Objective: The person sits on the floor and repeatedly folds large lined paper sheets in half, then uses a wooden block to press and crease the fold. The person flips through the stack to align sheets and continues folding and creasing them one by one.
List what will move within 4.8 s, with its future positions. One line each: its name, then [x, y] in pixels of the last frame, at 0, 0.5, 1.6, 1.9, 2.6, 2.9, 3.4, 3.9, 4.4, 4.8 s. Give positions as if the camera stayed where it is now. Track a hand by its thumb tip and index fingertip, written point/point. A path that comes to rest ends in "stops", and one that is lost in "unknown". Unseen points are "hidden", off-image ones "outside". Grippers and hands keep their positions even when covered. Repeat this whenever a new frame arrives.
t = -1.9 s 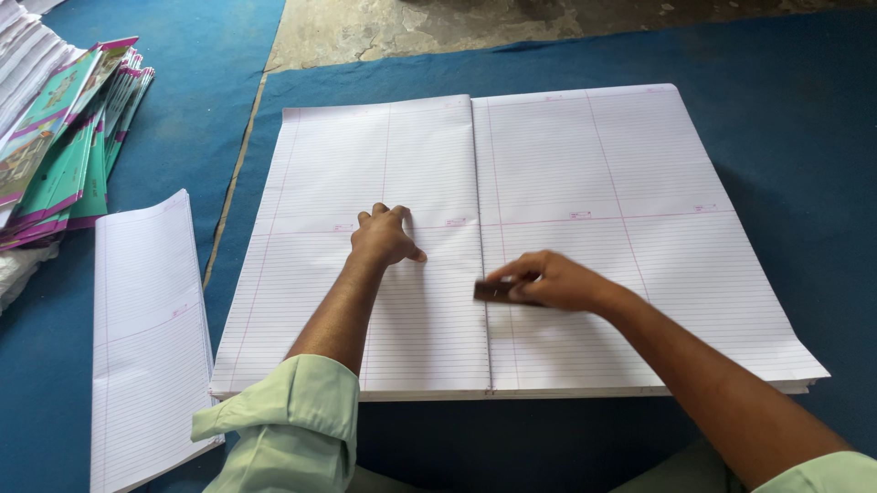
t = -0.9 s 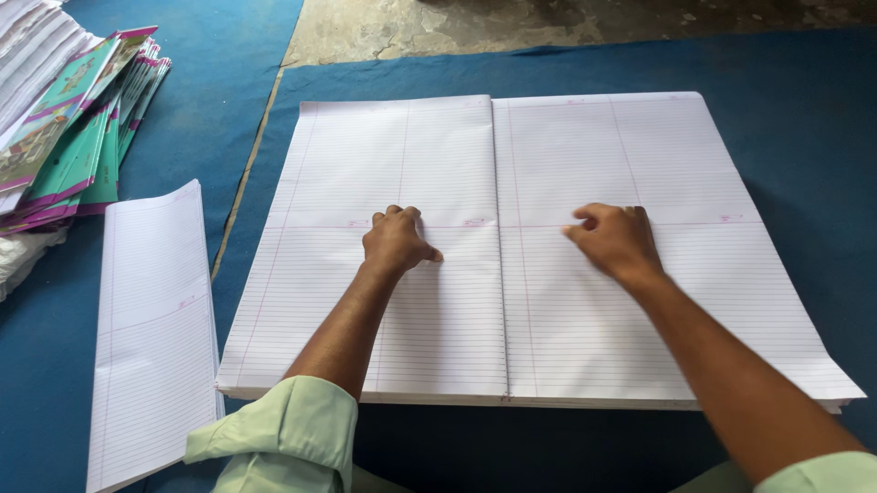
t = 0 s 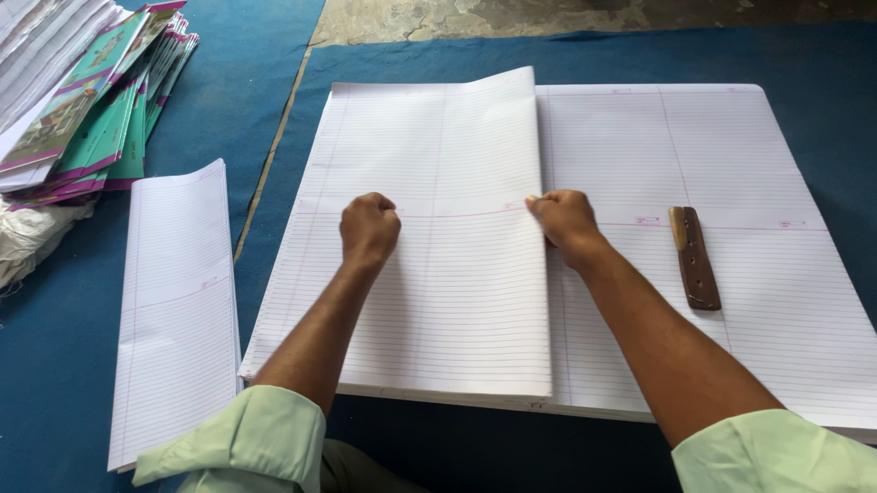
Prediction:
folded bunch of lined sheets: [422, 233] [501, 235] [477, 237] [460, 237] [442, 238] [442, 238] [438, 239] stops
left hand: [385, 215]/[391, 211] [365, 230]/[368, 235] [375, 231]/[373, 230] [380, 231]/[376, 230] [411, 246]/[377, 233] [402, 243]/[377, 235] [378, 239]/[373, 231] [376, 241]/[374, 230] [380, 227]/[369, 229] [377, 228]/[363, 225]
right hand: [526, 200]/[529, 218] [615, 201]/[617, 225] [503, 239]/[535, 193] [476, 240]/[500, 197] [468, 224]/[480, 185] [464, 225]/[482, 185] [449, 229]/[466, 188] [444, 233]/[463, 191] unknown

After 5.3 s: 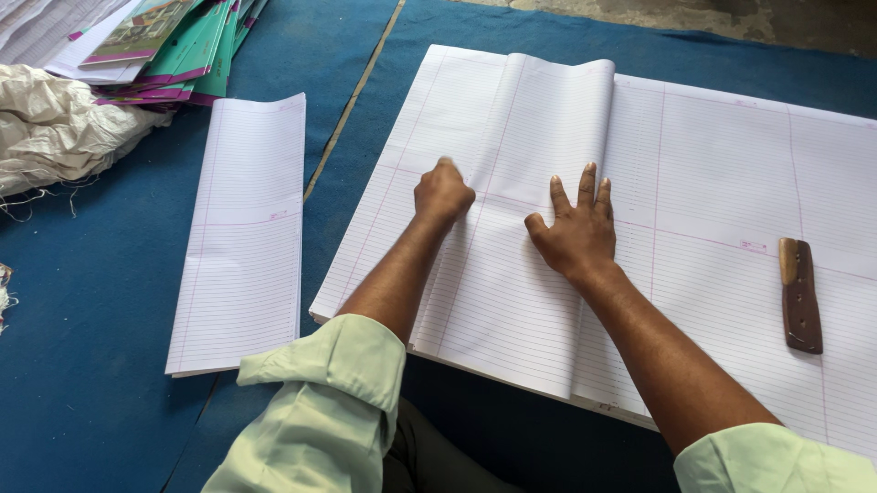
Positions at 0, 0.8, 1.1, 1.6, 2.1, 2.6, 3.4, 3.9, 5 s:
wooden creasing block: [800, 296] [800, 296] [800, 296] [800, 296] [790, 285] [648, 209] [600, 208] [609, 148] [625, 62]
folded bunch of lined sheets: [518, 219] [539, 207] [533, 214] [529, 216] [534, 215] [532, 214] [536, 210] [537, 208] [539, 198]
left hand: [463, 192]/[457, 178] [527, 251]/[505, 225] [533, 263]/[510, 198] [531, 260]/[527, 182] [531, 255]/[557, 185] [554, 257]/[555, 184] [548, 269]/[562, 186] [552, 268]/[546, 179] [551, 265]/[550, 175]
right hand: [533, 218]/[558, 181] [532, 216]/[556, 181] [578, 215]/[590, 184] [747, 247]/[779, 224] [764, 286]/[786, 284] [649, 226]/[635, 204] [605, 230]/[591, 196] [613, 170]/[603, 139] [622, 83]/[634, 59]

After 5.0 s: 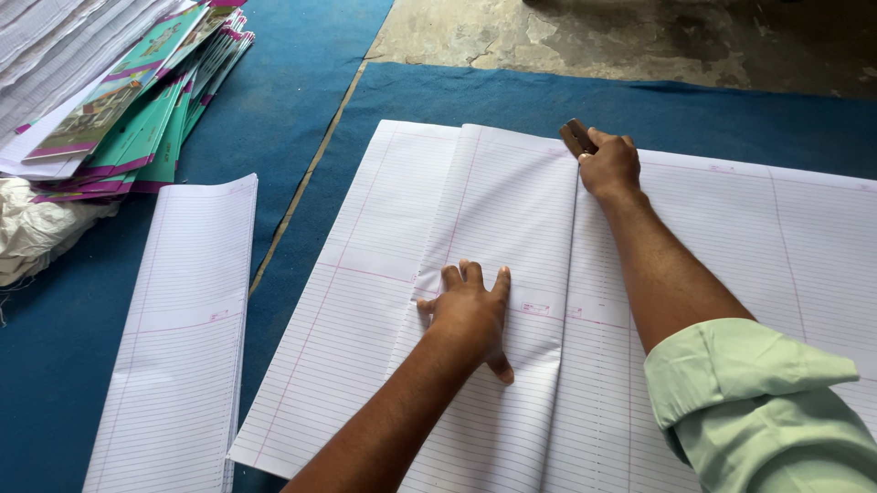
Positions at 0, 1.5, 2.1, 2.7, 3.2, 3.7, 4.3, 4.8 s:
wooden creasing block: [580, 141] [562, 337] [561, 444] outside outside [724, 470] outside hidden
folded bunch of lined sheets: [493, 301] [492, 313] [490, 317] [492, 322] [491, 323] [492, 331] [495, 333] [481, 317]
left hand: [509, 386]/[506, 270] [482, 380]/[481, 269] [484, 383]/[481, 273] [484, 387]/[470, 281] [482, 390]/[461, 326] [538, 373]/[508, 367] [569, 393]/[530, 362] [531, 359]/[524, 339]
right hand: [581, 157]/[593, 130] [573, 342]/[552, 304] [570, 438]/[537, 399] outside outside [703, 441]/[679, 387] outside outside

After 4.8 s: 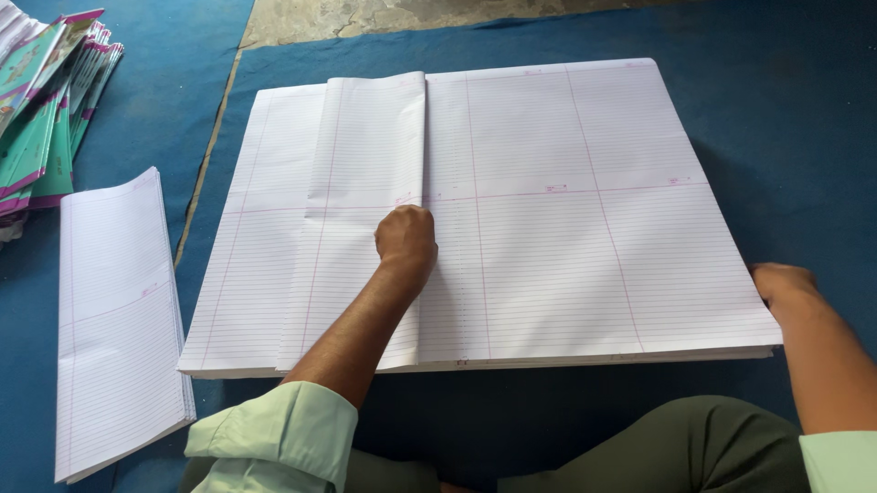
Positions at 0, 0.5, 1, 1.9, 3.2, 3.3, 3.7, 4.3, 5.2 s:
folded bunch of lined sheets: [364, 216] [364, 215] [382, 215] [456, 154] [421, 198] [404, 197] [287, 194] [102, 258] [101, 310]
left hand: [411, 240]/[403, 227] [412, 240]/[410, 234] [426, 210]/[430, 217] [418, 130]/[422, 123] [386, 233]/[364, 226] [366, 233]/[354, 228] [245, 232]/[241, 224] [56, 310]/[46, 302] [54, 358]/[47, 350]
right hand: [751, 274]/[748, 267] [756, 217]/[774, 195] [579, 198]/[584, 182] [494, 195]/[497, 216] [448, 229]/[465, 215] [431, 227]/[448, 213] [317, 238]/[337, 222] [136, 311]/[158, 287] [134, 354]/[169, 314]

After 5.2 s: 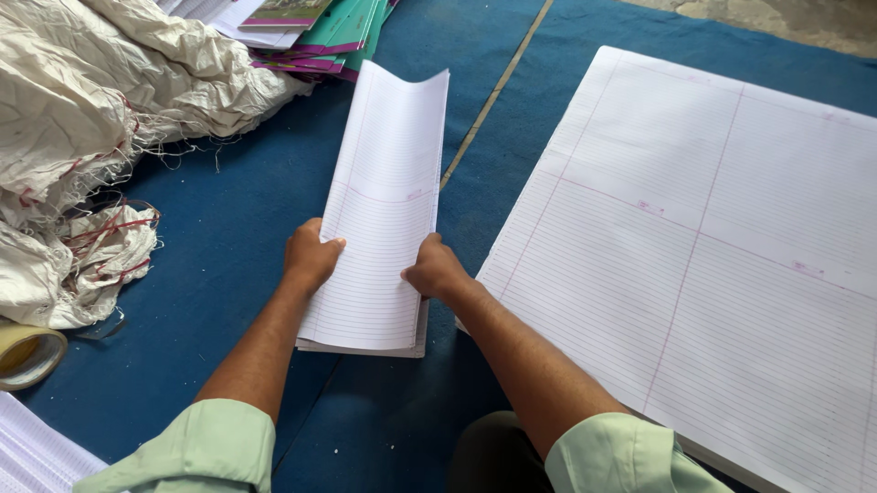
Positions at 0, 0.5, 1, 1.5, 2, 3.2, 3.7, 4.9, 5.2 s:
left hand: [343, 237]/[335, 225] [348, 243]/[336, 232] [345, 248]/[332, 238] [341, 248]/[330, 234] [341, 251]/[322, 256] [492, 198]/[496, 207] [742, 321]/[730, 323] outside outside
right hand: [403, 269]/[436, 242] [415, 272]/[438, 245] [411, 276]/[438, 252] [407, 282]/[432, 263] [408, 282]/[432, 264] [530, 243]/[526, 234] [777, 339]/[783, 349] outside outside

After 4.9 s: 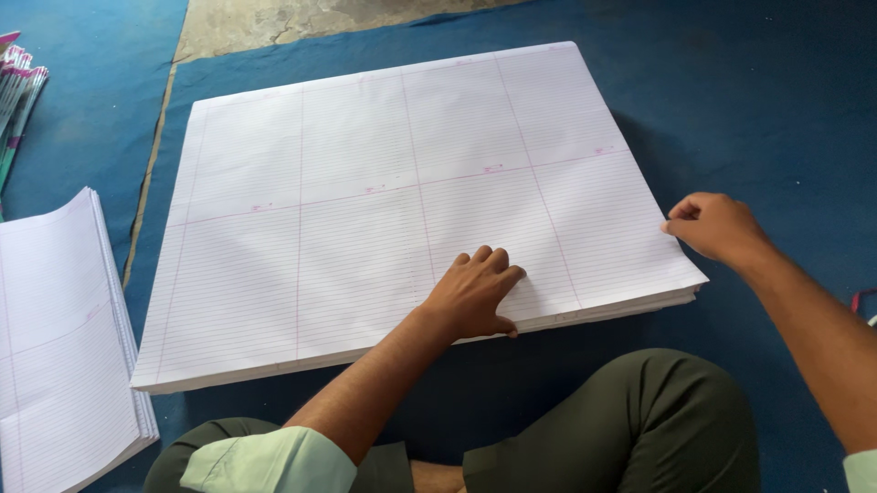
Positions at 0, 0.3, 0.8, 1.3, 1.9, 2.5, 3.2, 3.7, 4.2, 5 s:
bunch of large lined sheets: [404, 199] [402, 201] [398, 203] [391, 204] [389, 204] [392, 203] [390, 206] [386, 207] [386, 208] [379, 209]
left hand: [514, 340]/[519, 274] [521, 344]/[520, 276] [648, 311]/[634, 277] [667, 297]/[665, 270] [676, 287]/[669, 272] [676, 269]/[671, 273] [620, 203]/[616, 207] [586, 180]/[587, 184] [567, 172]/[580, 181] [538, 154]/[561, 163]
right hand: [663, 228]/[671, 225] [678, 252]/[680, 254] [676, 252]/[676, 255] [678, 252]/[677, 256] [679, 250]/[678, 257] [703, 227]/[707, 267] [685, 253]/[699, 278] [658, 261]/[683, 286] [653, 283]/[678, 300] [663, 295]/[687, 301]

